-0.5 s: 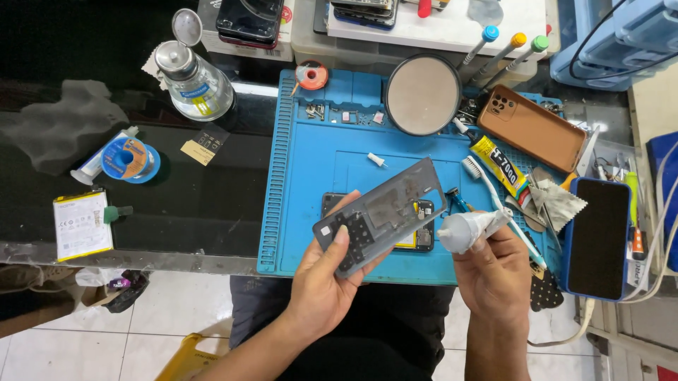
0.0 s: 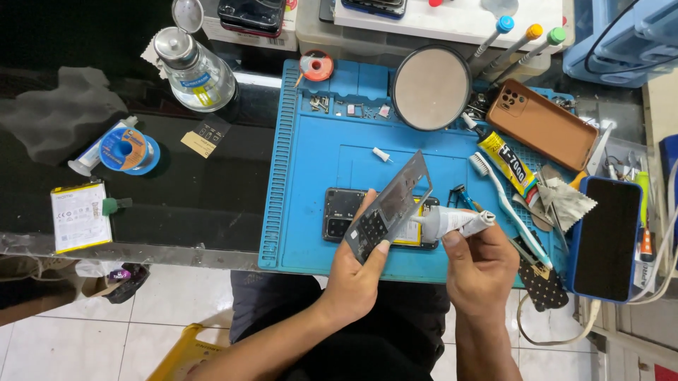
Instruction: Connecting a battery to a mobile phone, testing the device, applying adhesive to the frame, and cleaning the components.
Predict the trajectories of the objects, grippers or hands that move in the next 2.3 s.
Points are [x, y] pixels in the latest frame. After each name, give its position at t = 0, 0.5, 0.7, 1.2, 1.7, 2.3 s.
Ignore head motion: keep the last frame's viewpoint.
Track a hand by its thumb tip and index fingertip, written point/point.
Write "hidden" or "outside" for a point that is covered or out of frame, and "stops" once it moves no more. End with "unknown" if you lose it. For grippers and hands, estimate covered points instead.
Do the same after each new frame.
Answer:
white adhesive tube: [456, 222] [424, 218] [408, 218] [405, 216] [412, 203] [410, 203]
right hand: [451, 232]/[456, 215] [417, 230]/[430, 210] [404, 227]/[416, 211] [401, 224]/[415, 208] [410, 210]/[419, 199] [407, 209]/[416, 199]

